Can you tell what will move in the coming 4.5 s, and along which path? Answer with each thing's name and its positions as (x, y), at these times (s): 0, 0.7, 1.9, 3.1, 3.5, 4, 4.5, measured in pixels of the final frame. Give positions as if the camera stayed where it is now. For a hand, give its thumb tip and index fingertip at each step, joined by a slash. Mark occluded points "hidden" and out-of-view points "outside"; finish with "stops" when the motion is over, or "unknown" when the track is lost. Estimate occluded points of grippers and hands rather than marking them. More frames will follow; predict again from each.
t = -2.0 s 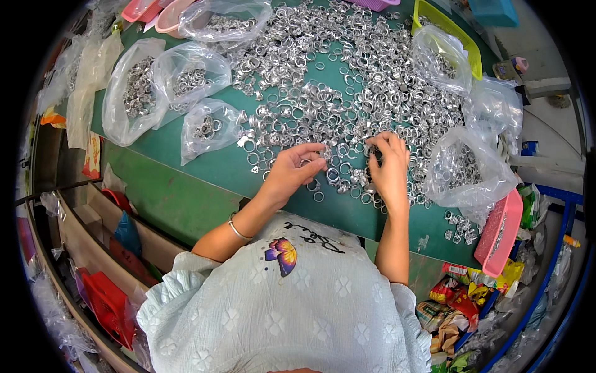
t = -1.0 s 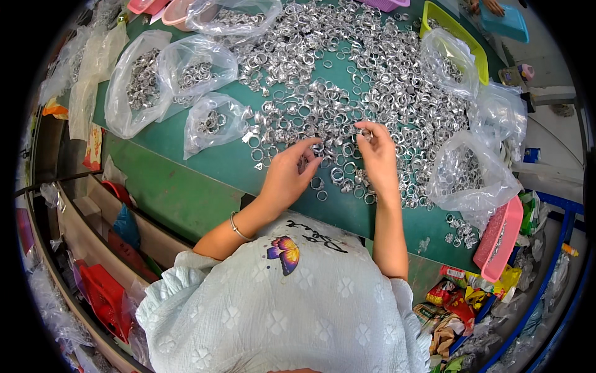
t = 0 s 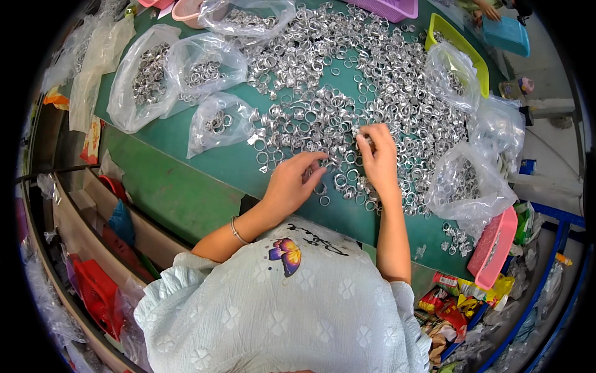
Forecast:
handful of silver rings: (369, 143) (356, 169) (358, 188) (360, 195) (366, 199) (369, 208) (408, 183)
small bunch of silver rings: (313, 166) (323, 167) (327, 178) (323, 183) (319, 186) (318, 194) (310, 173)
left hand: (321, 173)/(325, 155) (343, 172)/(342, 161) (343, 182)/(345, 183) (344, 194)/(351, 177) (344, 198)/(351, 181) (341, 206)/(348, 190) (323, 182)/(331, 163)
right hand: (359, 137)/(360, 131) (354, 167)/(349, 161) (338, 192)/(349, 169) (340, 196)/(349, 174) (352, 191)/(354, 183) (350, 207)/(350, 200) (396, 173)/(399, 170)

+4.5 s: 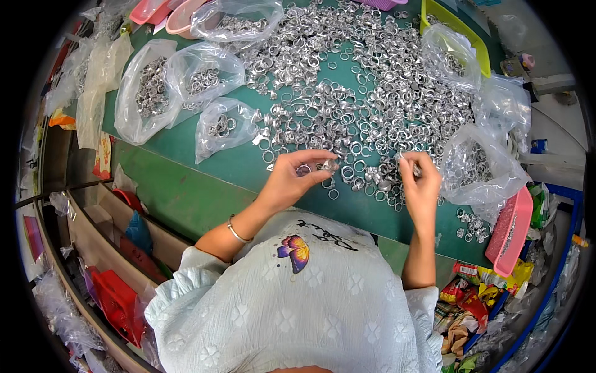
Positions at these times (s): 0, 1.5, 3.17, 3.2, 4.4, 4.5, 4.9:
handful of silver rings: (414, 170) (393, 99) (431, 158) (430, 154) hidden hidden hidden
small bunch of silver rings: (315, 168) hidden (333, 125) (331, 125) hidden hidden hidden
left hand: (328, 175)/(335, 156) (336, 161)/(346, 150) (335, 137)/(340, 120) (333, 135)/(338, 117) (363, 102)/(380, 96) (363, 97)/(382, 92) (349, 117)/(372, 105)
right hand: (401, 161)/(404, 157) (386, 101)/(388, 96) (420, 146)/(417, 143) (421, 142)/(421, 139) (403, 116)/(396, 106) (415, 110)/(410, 96) (392, 140)/(386, 128)

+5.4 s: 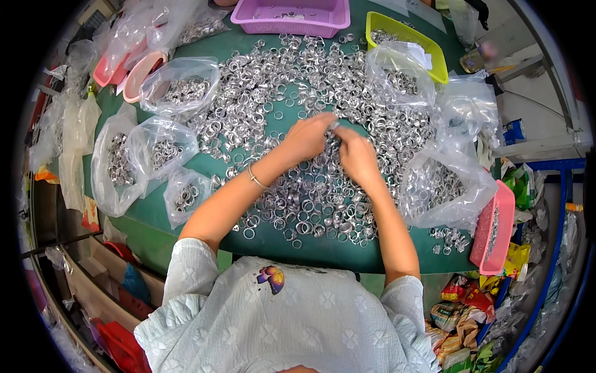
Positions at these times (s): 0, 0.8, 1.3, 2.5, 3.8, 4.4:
handful of silver rings: hidden hidden hidden (320, 183) hidden (325, 149)
left hand: (320, 135)/(336, 124) (288, 190)/(305, 185) (296, 152)/(302, 145) (308, 186)/(316, 170) (278, 179)/(279, 165) (282, 191)/(285, 178)
right hand: (346, 145)/(337, 130) (362, 148)/(364, 145) (355, 140)/(357, 135) (323, 156)/(309, 160) (320, 163)/(319, 153) (323, 144)/(318, 138)

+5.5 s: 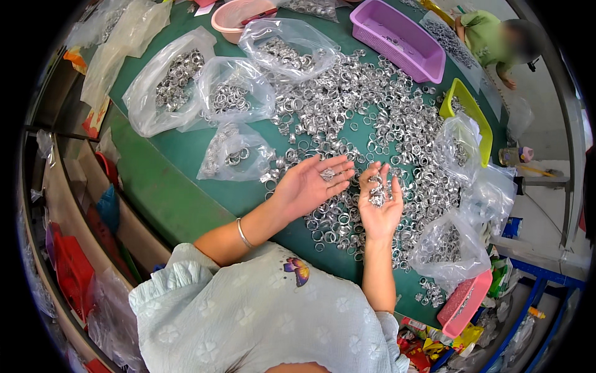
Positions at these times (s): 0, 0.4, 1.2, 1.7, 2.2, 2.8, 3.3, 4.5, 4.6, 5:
handful of silver rings: (377, 192) (370, 207) (381, 227) (391, 224) (486, 101) hidden hidden hidden (471, 104) (392, 202)
small bunch of silver rings: (328, 174) (332, 184) (343, 207) (342, 202) hidden hidden hidden hidden hidden hidden
left hand: (318, 155)/(346, 158) (338, 190)/(349, 180) (361, 210)/(374, 204) (364, 206)/(370, 196) (374, 238)/(382, 228) (365, 228)/(373, 219) (364, 228)/(371, 220) (366, 231)/(374, 223) (364, 229)/(371, 221) (369, 212)/(376, 206)
right hand: (394, 178)/(386, 163) (371, 198)/(374, 178) (361, 230)/(382, 202) (375, 219)/(391, 205) (493, 91)/(492, 91) (476, 104)/(481, 114) (476, 103)/(483, 111) (486, 108)/(491, 118) (481, 96)/(477, 95) (412, 184)/(402, 175)

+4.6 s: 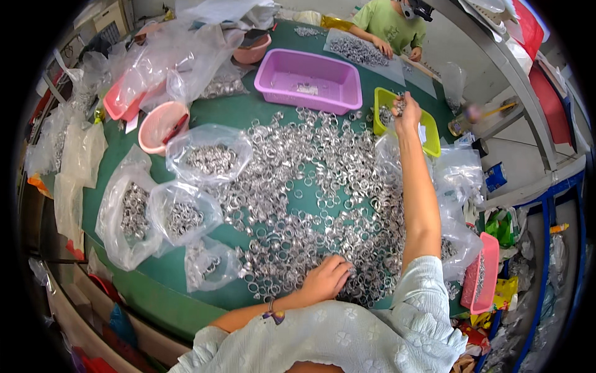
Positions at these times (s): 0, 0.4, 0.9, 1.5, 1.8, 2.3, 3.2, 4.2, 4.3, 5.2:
handful of silver rings: (399, 105) (359, 246) (315, 282) (287, 247) (257, 175) (225, 135) hidden hidden hidden hidden
small bunch of silver rings: hidden hidden hidden hidden hidden hidden hidden hidden (250, 295) (293, 288)
silver ring: hidden hidden hidden hidden hidden hidden (276, 200) (287, 218) (300, 231) (330, 273)
left hand: (347, 276)/(350, 267) (339, 267)/(344, 259) (262, 291)/(265, 284) (251, 285)/(246, 280) (253, 286)/(249, 280) (255, 287)/(252, 282) (258, 287)/(257, 283) (252, 291)/(251, 285) (258, 297)/(254, 281) (282, 285)/(301, 276)
right hand: (405, 93)/(401, 93) (369, 221)/(356, 218) (317, 264)/(309, 263) (287, 231)/(278, 227) (251, 161)/(248, 150) (215, 134)/(216, 127) (279, 187)/(270, 190) (294, 215)/(287, 215) (310, 226)/(302, 225) (336, 272)/(326, 266)

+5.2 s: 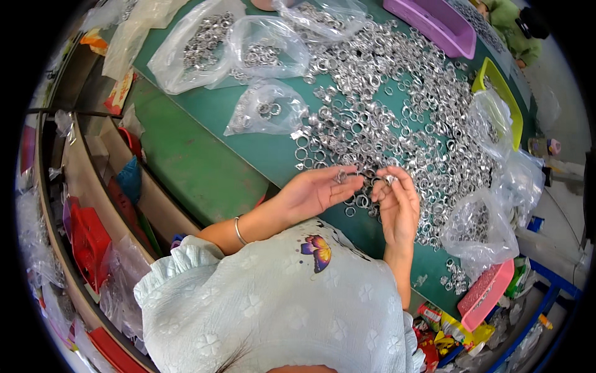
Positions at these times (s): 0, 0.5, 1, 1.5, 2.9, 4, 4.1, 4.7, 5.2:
silver ring: (389, 179) (377, 180) (364, 186) hidden hidden hidden hidden hidden hidden
left hand: (334, 165)/(356, 170) (204, 56)/(185, 42) (346, 176)/(358, 187) (339, 176)/(354, 176) (407, 73)/(424, 62) (402, 89)/(417, 84) (397, 99)/(412, 95) (358, 162)/(378, 163) (351, 161)/(376, 160)
right hand: (396, 182)/(389, 169) (378, 182)/(373, 173) (372, 190)/(372, 182) (396, 163)/(399, 155) (442, 83)/(453, 77) (429, 104)/(442, 98) (409, 117)/(425, 107) (387, 197)/(394, 185) (432, 158)/(435, 157)

